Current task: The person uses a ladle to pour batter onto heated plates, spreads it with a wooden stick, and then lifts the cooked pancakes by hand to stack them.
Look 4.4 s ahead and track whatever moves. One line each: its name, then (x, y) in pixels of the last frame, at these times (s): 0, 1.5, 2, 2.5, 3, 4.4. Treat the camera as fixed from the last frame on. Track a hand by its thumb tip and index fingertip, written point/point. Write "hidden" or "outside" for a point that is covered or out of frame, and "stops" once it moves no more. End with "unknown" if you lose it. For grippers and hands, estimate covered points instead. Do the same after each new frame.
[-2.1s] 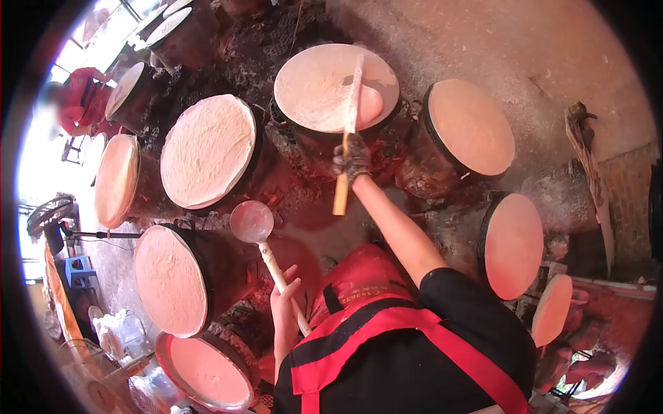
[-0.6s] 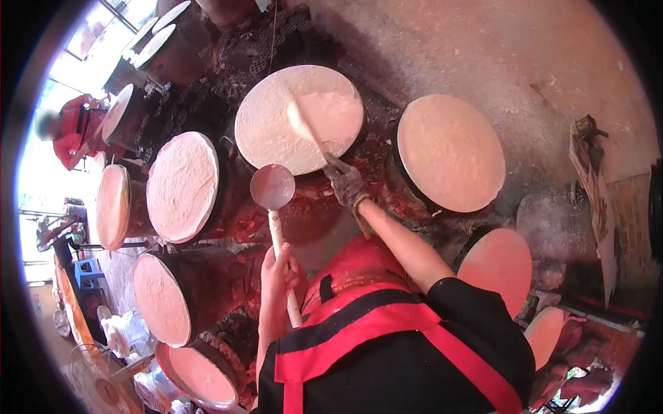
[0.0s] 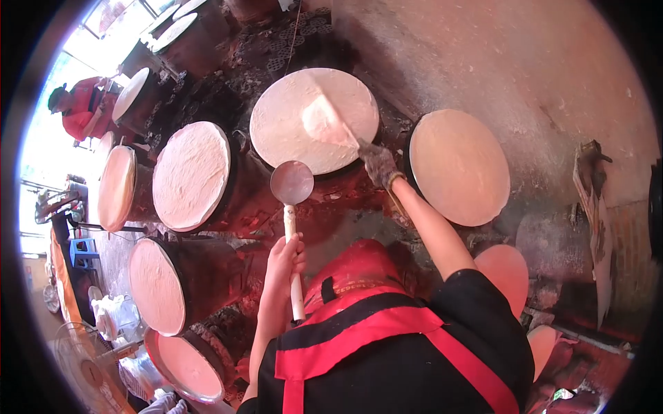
metal ladle with white handle: (291, 230) (197, 323) (161, 341) (138, 323) (102, 300) (155, 144)
long flat wooden stick: (357, 143) (194, 209) (153, 237) (137, 183) (131, 146) (209, 151)
large round cooked pancake: (191, 176) (191, 176) (191, 176) (112, 153) (125, 186) (116, 188)
left hand: (295, 235)/(299, 236) (202, 324)/(204, 325) (164, 348)/(163, 339) (139, 329)/(139, 321) (103, 304)/(106, 300) (160, 167)/(157, 163)
right hand: (362, 155)/(359, 147) (246, 245)/(244, 229) (161, 219)/(166, 213) (69, 153)/(70, 155) (131, 159)/(134, 162) (214, 162)/(213, 155)

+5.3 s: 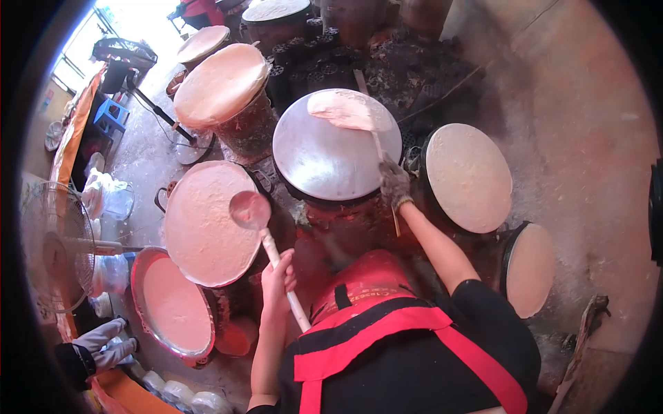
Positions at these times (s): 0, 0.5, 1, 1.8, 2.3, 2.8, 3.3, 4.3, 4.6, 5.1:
metal ladle with white handle: (271, 250) (277, 283) (315, 293) (321, 297) (279, 281) (251, 345) (271, 332) (339, 278) (325, 270) (322, 255)
long flat wooden stick: (379, 153) (379, 163) (376, 157) (380, 170) (401, 214) (291, 191) (325, 211) (394, 141) (396, 152) (384, 184)
left hand: (288, 255)/(292, 252) (292, 276)/(296, 277) (332, 285)/(322, 277) (344, 291)/(330, 284) (300, 290)/(293, 276) (270, 347)/(263, 333) (291, 336)/(285, 320) (361, 279)/(350, 265) (349, 272)/(343, 262) (330, 262)/(331, 261)
right hand: (377, 164)/(380, 154) (387, 172)/(383, 166) (408, 159)/(398, 160) (417, 173)/(405, 171) (430, 239)/(418, 231) (289, 200)/(287, 198) (331, 215)/(327, 207) (394, 145)/(396, 135) (402, 169)/(403, 157) (386, 202)/(388, 188)

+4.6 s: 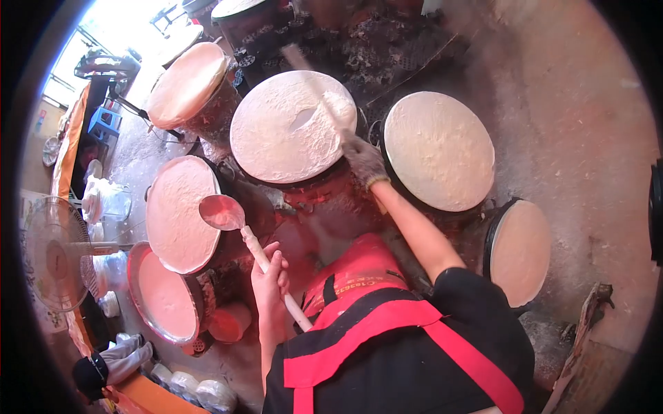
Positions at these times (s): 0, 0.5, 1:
metal ladle with white handle: (256, 252) (256, 238) (246, 197)
long flat wooden stick: (338, 126) (335, 161) (316, 179)
left hand: (279, 254)/(276, 243) (263, 244)/(266, 243) (252, 194)/(254, 201)
right hand: (345, 143)/(348, 131) (337, 180)/(340, 165) (336, 219)/(336, 202)

